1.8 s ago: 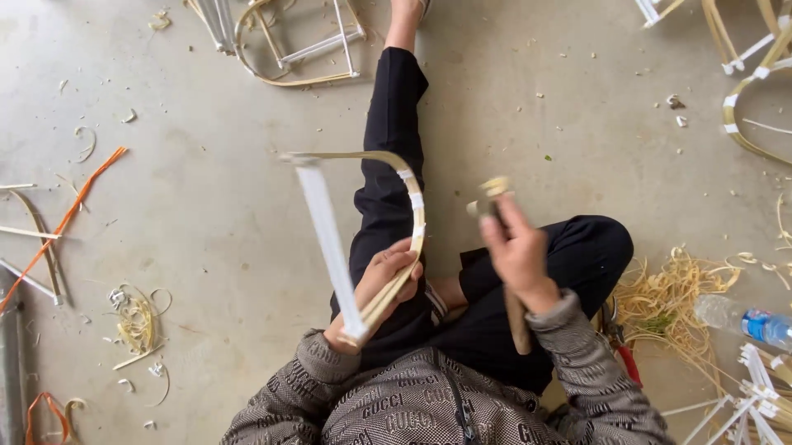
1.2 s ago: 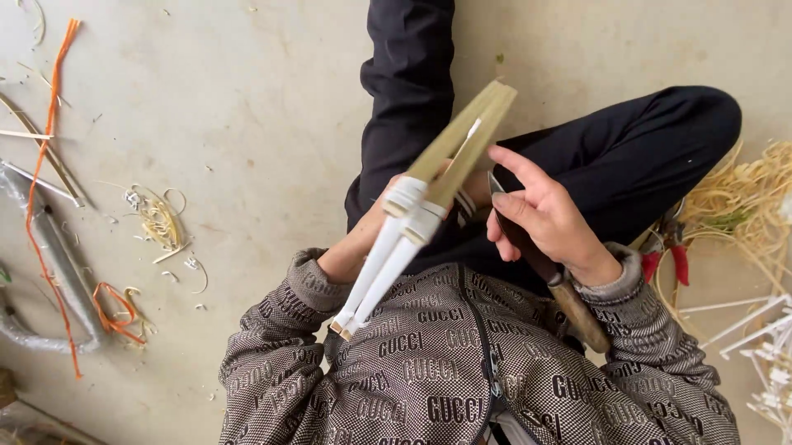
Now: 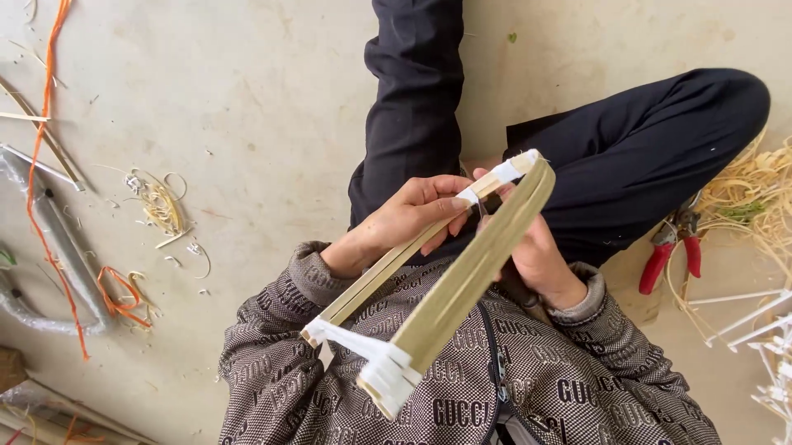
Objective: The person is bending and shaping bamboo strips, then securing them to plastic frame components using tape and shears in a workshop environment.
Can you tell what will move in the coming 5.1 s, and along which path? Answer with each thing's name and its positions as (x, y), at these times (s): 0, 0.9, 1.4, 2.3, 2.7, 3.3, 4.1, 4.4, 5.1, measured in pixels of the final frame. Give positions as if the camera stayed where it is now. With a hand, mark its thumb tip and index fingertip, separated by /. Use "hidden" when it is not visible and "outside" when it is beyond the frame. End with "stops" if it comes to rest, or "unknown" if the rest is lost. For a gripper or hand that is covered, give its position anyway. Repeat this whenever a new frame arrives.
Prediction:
bamboo arch frame with white crossbars: (427, 284) (423, 329) (433, 328) (425, 328) (424, 302) (429, 258) (525, 146) (407, 69) (483, 147)
wooden-handled knife: (493, 222) (480, 252) (473, 243) (478, 244) (469, 224) hidden hidden (535, 156) (537, 262)
left hand: (464, 200)/(484, 199) (437, 233)/(456, 228) (452, 220)/(470, 217) (440, 231)/(456, 226) (448, 219)/(464, 219) (442, 227)/(455, 224) (455, 174)/(477, 153) (460, 163)/(481, 153) (459, 193)/(474, 185)
right hand: (496, 216)/(482, 176) (470, 240)/(464, 233) (466, 236)/(458, 230) (468, 240)/(466, 250) (468, 232)/(467, 214) (477, 240)/(469, 211) (477, 199)/(484, 146) (518, 153)/(531, 110) (508, 195)/(480, 193)

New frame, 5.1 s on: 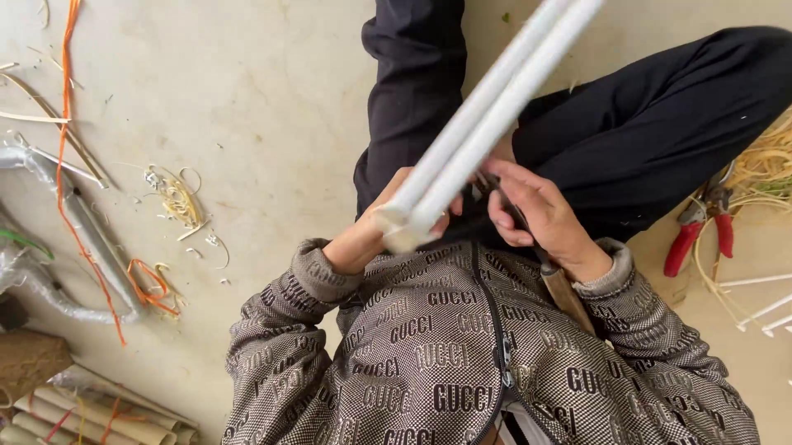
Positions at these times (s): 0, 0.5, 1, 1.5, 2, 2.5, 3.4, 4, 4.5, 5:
bamboo arch frame with white crossbars: (476, 136) (554, 199) (523, 250) (539, 245) (532, 270) (543, 253) (523, 244) (547, 226) (533, 152) (404, 43)
wooden-handled knife: (538, 253) (494, 228) (475, 229) (479, 223) (483, 230) (479, 222) (482, 237) (479, 218) (488, 192) (529, 146)
left hand: (453, 185)/(471, 176) (455, 187)/(475, 187) (451, 202)/(467, 206) (456, 197)/(470, 196) (449, 207)/(464, 208) (455, 190)/(471, 195) (443, 216)/(457, 223) (447, 204)/(461, 207) (453, 198)/(470, 203) (453, 173)/(478, 173)
right hand: (505, 184)/(477, 183) (477, 208)/(470, 175) (467, 222)/(466, 189) (472, 216)/(464, 192) (471, 220)/(463, 196) (474, 213)/(466, 184) (472, 220)/(457, 215) (474, 215)/(461, 195) (488, 228)/(510, 180) (523, 151)/(535, 109)

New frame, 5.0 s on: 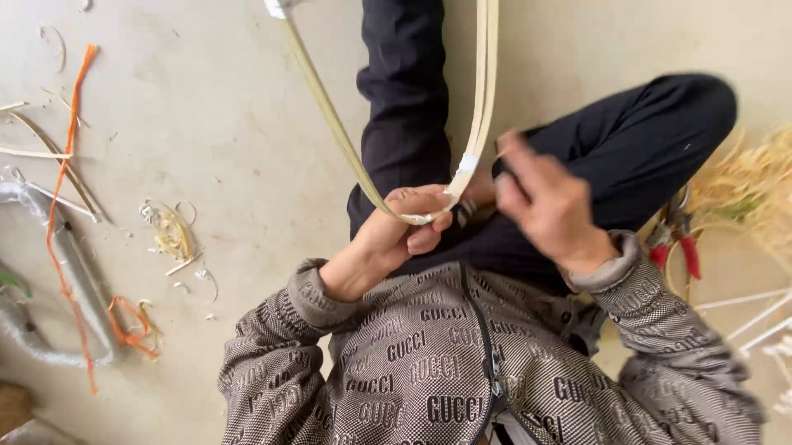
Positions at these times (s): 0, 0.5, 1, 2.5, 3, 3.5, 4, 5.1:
bamboo arch frame with white crossbars: (396, 87) (429, 10) outside hidden hidden hidden hidden hidden
wooden-handled knife: (507, 171) (666, 265) (739, 169) hidden hidden hidden hidden hidden
left hand: (442, 195)/(465, 195) (381, 141)/(398, 132) (29, 174)/outside (145, 371)/(125, 384) (174, 425)/outside (72, 355)/(41, 361) outside outside
right hand: (503, 175)/(510, 139) (771, 182)/(746, 174) (718, 174)/(735, 154) unknown

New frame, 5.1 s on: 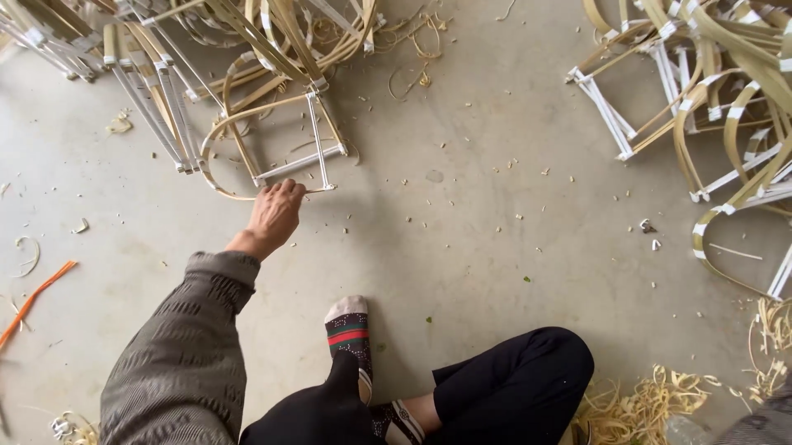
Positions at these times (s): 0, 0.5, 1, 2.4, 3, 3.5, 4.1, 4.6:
bamboo arch frame with white crossbars: (266, 146) (360, 230) (407, 312) (321, 273) (353, 274) (311, 281) (355, 372) (366, 387)
red-handled pruning shears: hidden outside outside outside outside outside (540, 401) (577, 352)
left hand: (293, 201)/(300, 196) (353, 249)/(360, 242) (408, 312)/(416, 307) (409, 248)/(421, 240) (416, 248)/(424, 250) (358, 240)/(367, 244) (405, 302)/(418, 296) (420, 318)/(431, 310)

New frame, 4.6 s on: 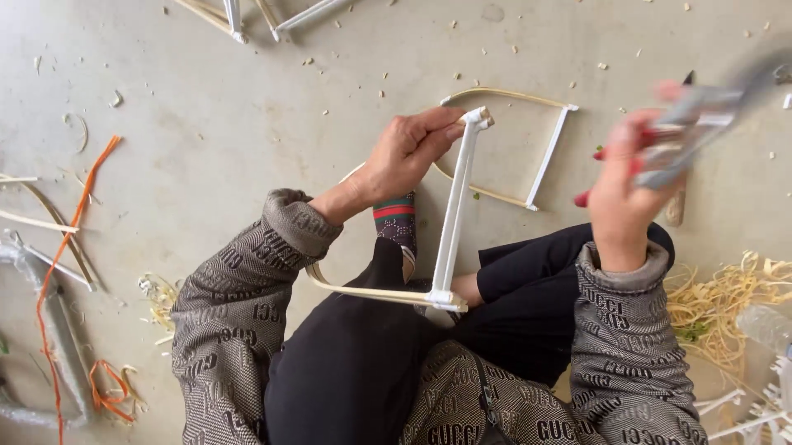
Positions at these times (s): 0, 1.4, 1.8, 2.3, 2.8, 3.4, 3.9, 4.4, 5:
wooden-handled knife: (678, 185) (678, 185) (678, 185) (678, 185) (678, 185) (678, 185) (678, 185) (678, 185) (663, 132)
bamboo arch frame with white crossbars: (402, 222) (426, 208) (410, 225) (354, 155) (419, 138) (515, 112) hidden hidden hidden
bamboo arch frame with white crossbars: (505, 146) (505, 146) (505, 146) (505, 146) (505, 146) (505, 146) (505, 146) (431, 68) (546, 95)
red-handled pruning shears: (681, 130) (523, 127) (542, 127) (489, 154) (433, 208) stops
left hand: (457, 134)/(471, 126) (436, 179)/(468, 149) (459, 144)/(478, 126) (377, 75)/(396, 81) unknown
right hand: (605, 131)/(641, 97) (479, 154)/(488, 125) (512, 157)/(527, 119) (472, 189)/(496, 143) (474, 187)/(467, 164) (497, 172)/(486, 162) outside (466, 288)/(429, 267) (655, 121)/(675, 114)

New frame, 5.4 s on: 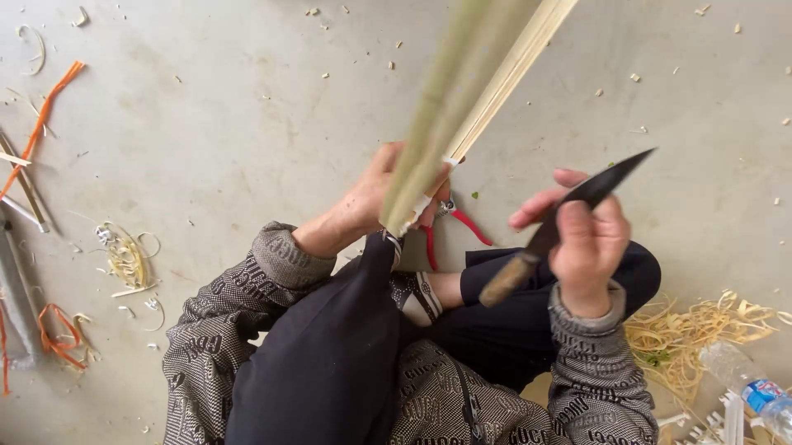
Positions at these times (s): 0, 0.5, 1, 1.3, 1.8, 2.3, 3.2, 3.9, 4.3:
wooden-handled knife: (563, 225) (498, 272) (485, 277) (486, 290) (521, 272) (487, 268) (503, 263) (519, 258) (461, 262)
bamboo arch frame with white crossbars: (470, 87) (572, 145) (555, 248) (543, 273) (556, 263) (562, 226) (563, 250) (564, 235) (531, 144)
left hand: (446, 165)/(455, 171) (448, 186)/(468, 184) (448, 201)/(468, 199) (447, 210)/(471, 209) (439, 213)/(459, 209) (436, 194)/(456, 198) (436, 211)/(455, 208) (423, 215)/(443, 217) (389, 185)/(406, 186)
right hand: (578, 203)/(569, 175) (487, 215)/(477, 166) (474, 244)/(474, 187) (471, 246)/(474, 190) (505, 224)/(502, 183) (472, 226)/(474, 178) (491, 222)/(486, 188) (500, 217)/(491, 191) (431, 188)/(427, 144)

